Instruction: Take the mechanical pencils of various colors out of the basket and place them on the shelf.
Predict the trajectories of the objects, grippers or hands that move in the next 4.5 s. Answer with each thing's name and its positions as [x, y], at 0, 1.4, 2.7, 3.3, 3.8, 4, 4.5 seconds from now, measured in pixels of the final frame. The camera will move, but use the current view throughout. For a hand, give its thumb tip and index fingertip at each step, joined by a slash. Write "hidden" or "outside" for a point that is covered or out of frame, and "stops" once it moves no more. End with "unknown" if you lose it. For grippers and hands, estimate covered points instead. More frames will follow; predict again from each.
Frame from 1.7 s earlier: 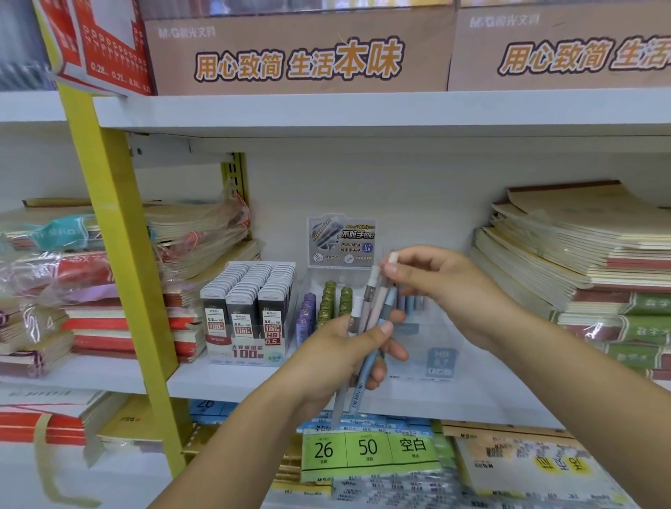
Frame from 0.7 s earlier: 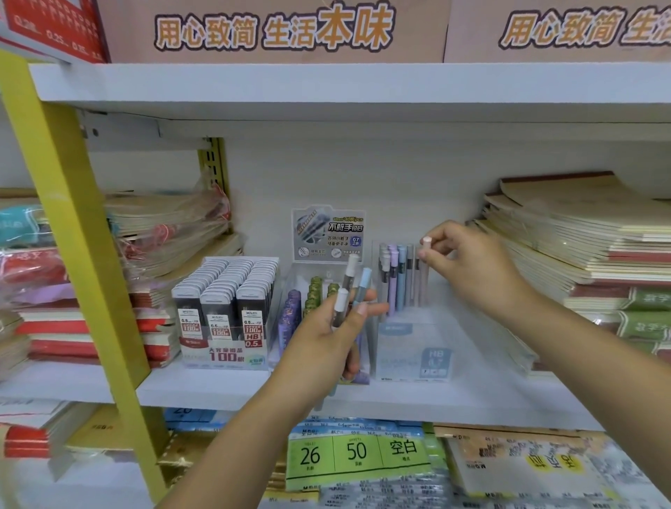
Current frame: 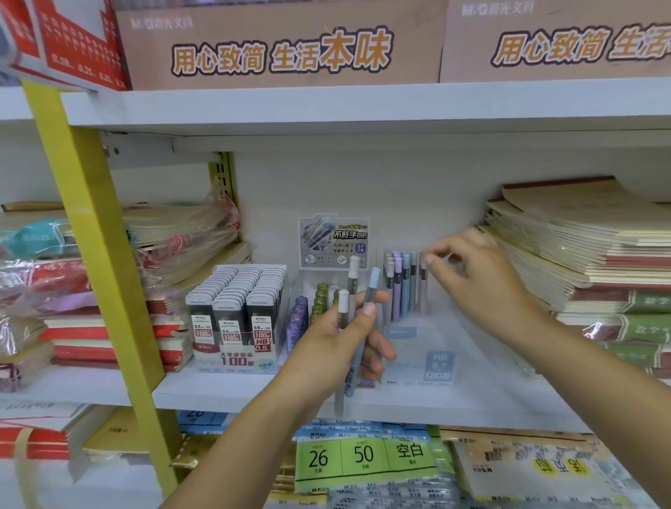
light blue mechanical pencil: [361, 332] [415, 280] [409, 287] stops
grey mechanical pencil: [351, 299] [357, 304] [434, 263] [422, 283] [416, 289] [415, 288] [416, 282]
white mechanical pencil: [341, 354] [340, 334] [349, 319] [351, 318] [353, 310] [357, 309] [367, 310]
left hand: [373, 305]/[393, 297] [361, 321]/[382, 333] [370, 329]/[382, 326] [364, 315]/[380, 311] [354, 318]/[370, 328] [358, 319]/[375, 320] [391, 319]/[392, 295]
right hand: [426, 257]/[421, 253] [413, 259]/[421, 247] [465, 225]/[464, 225] [421, 257]/[424, 250] [413, 257]/[422, 250] stops

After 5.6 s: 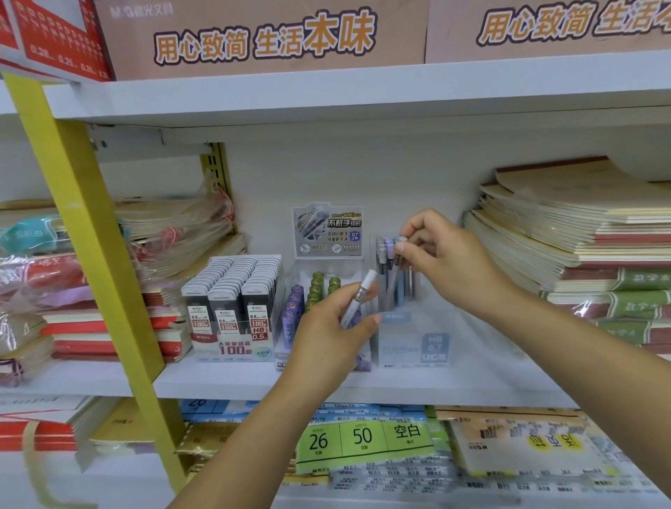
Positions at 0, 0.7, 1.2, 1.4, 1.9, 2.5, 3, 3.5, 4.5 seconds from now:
white mechanical pencil: [358, 299] [386, 280] [415, 263] [414, 266] [415, 268] hidden hidden hidden hidden
left hand: [380, 312]/[381, 282] [390, 293]/[401, 290] [391, 320]/[390, 295] [390, 321]/[389, 296] [387, 320]/[388, 285] outside outside outside outside
right hand: [394, 246]/[401, 242] [401, 246]/[398, 246] [415, 239]/[413, 236] [412, 241]/[414, 231] [427, 234]/[416, 215] outside outside outside outside

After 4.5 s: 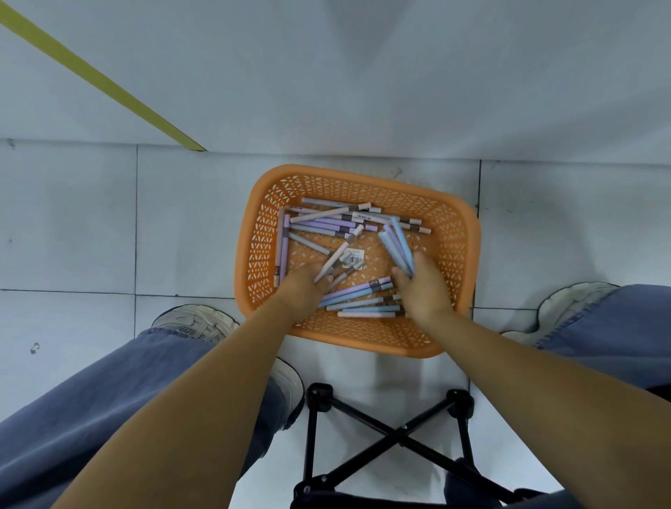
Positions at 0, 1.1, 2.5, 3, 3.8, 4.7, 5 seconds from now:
light blue mechanical pencil: [403, 245] [414, 143] hidden hidden hidden hidden hidden
pale pink mechanical pencil: [333, 259] [342, 112] hidden hidden hidden hidden hidden
left hand: [330, 275]/[333, 271] [415, 189]/[419, 141] unknown
right hand: [395, 266]/[402, 269] [424, 205]/[396, 139] unknown

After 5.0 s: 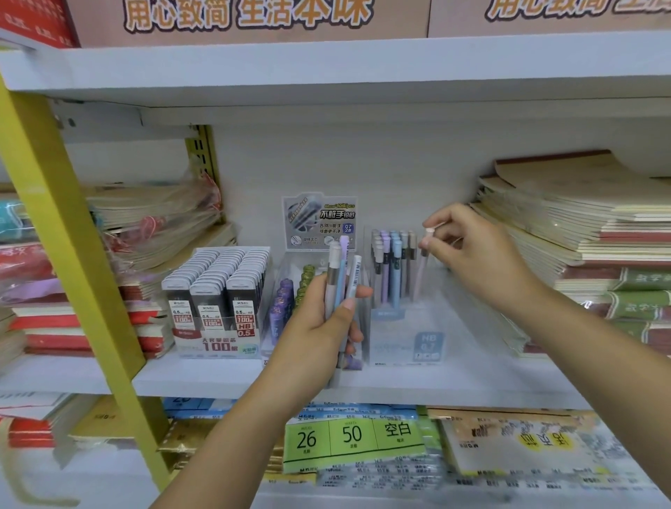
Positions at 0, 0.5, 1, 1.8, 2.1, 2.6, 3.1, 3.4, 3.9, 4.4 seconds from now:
white mechanical pencil: [349, 304] [358, 315] [394, 297] [389, 301] [432, 246] [408, 259] [405, 273] hidden hidden hidden
purple mechanical pencil: [341, 281] [352, 284] [366, 300] [352, 256] [348, 267] [358, 273] [361, 273] [369, 292] [403, 268] [401, 304]
light blue mechanical pencil: hidden [346, 295] [356, 305] [336, 275] [335, 279] [344, 288] [346, 286] [359, 294] [327, 297] [340, 260]
grey mechanical pencil: hidden [338, 290] [349, 299] [330, 262] [329, 269] [340, 276] [338, 277] [353, 281] [319, 286] [333, 251]
grey mechanical pencil: [331, 283] [334, 284] [344, 294] [320, 264] [322, 271] [333, 280] [328, 277] [341, 279] [311, 286] [323, 250]
left hand: [347, 295]/[368, 288] [359, 302]/[372, 312] [374, 310]/[382, 306] [356, 288]/[357, 285] [348, 280]/[352, 293] [358, 288]/[368, 286] [360, 288]/[370, 284] [375, 290]/[386, 284] [349, 299]/[359, 295] [360, 269]/[366, 268]
right hand: [419, 239]/[425, 229] [423, 235]/[418, 228] [419, 243]/[413, 228] [383, 309]/[367, 285] [428, 235]/[436, 169] [404, 247]/[407, 224] [406, 252]/[398, 230] [393, 252]/[385, 232] [420, 255]/[419, 248] [380, 299]/[364, 269]

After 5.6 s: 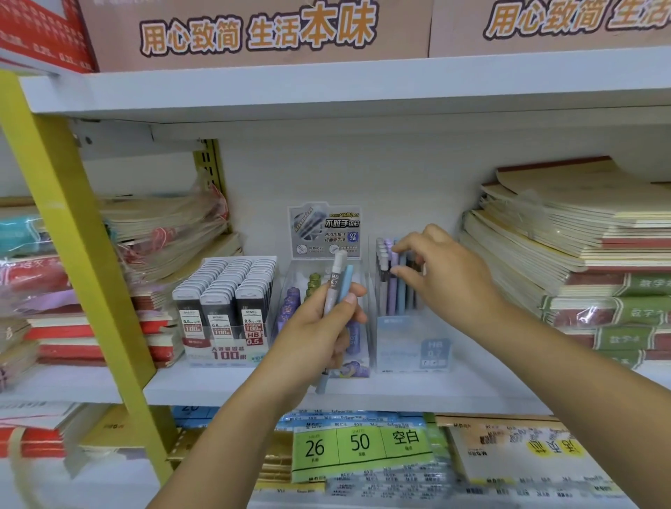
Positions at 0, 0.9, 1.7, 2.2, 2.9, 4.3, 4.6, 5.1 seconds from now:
light blue mechanical pencil: [343, 294] [369, 308] [415, 270] [403, 285] [406, 291] hidden hidden hidden
grey mechanical pencil: [335, 285] [325, 280] [360, 287] [357, 286] [405, 269] [389, 283] hidden hidden
grey mechanical pencil: [330, 289] [315, 281] [350, 292] [347, 292] [359, 296] [349, 291] [358, 288] [417, 255]
left hand: [348, 294]/[366, 291] [354, 300]/[358, 301] [363, 299]/[377, 289] [363, 300]/[377, 283] [377, 307]/[398, 310] [349, 300]/[363, 294] [354, 299]/[366, 286] [372, 327]/[366, 280]
right hand: [395, 265]/[395, 247] [390, 318]/[384, 303] [415, 259]/[415, 224] [406, 272]/[397, 245] [421, 243]/[420, 230] [382, 271]/[394, 255] [383, 254]/[373, 248] [435, 222]/[435, 211]

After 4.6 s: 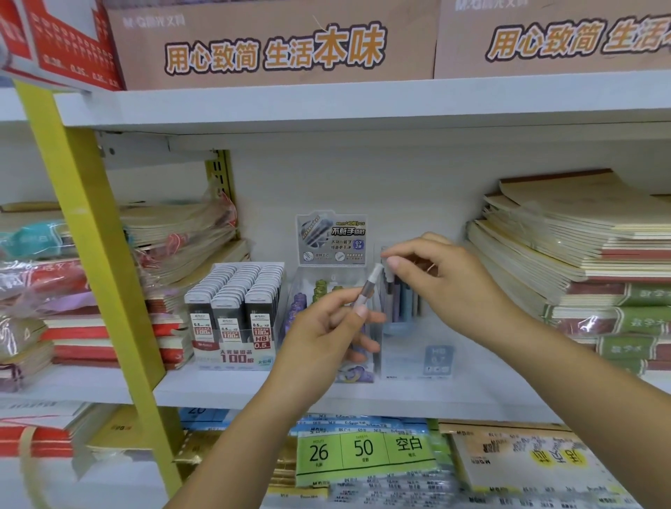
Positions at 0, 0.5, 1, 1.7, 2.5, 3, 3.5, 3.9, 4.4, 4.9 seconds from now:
grey mechanical pencil: [364, 294] [421, 263] [403, 289] [393, 293] hidden hidden hidden hidden hidden hidden
left hand: [360, 305]/[372, 292] [377, 333]/[372, 287] [379, 343]/[381, 308] [364, 349]/[366, 317] outside outside outside outside outside outside
right hand: [388, 262]/[379, 255] [439, 232]/[439, 221] [407, 268]/[397, 262] [411, 278]/[415, 261] outside outside outside outside outside outside

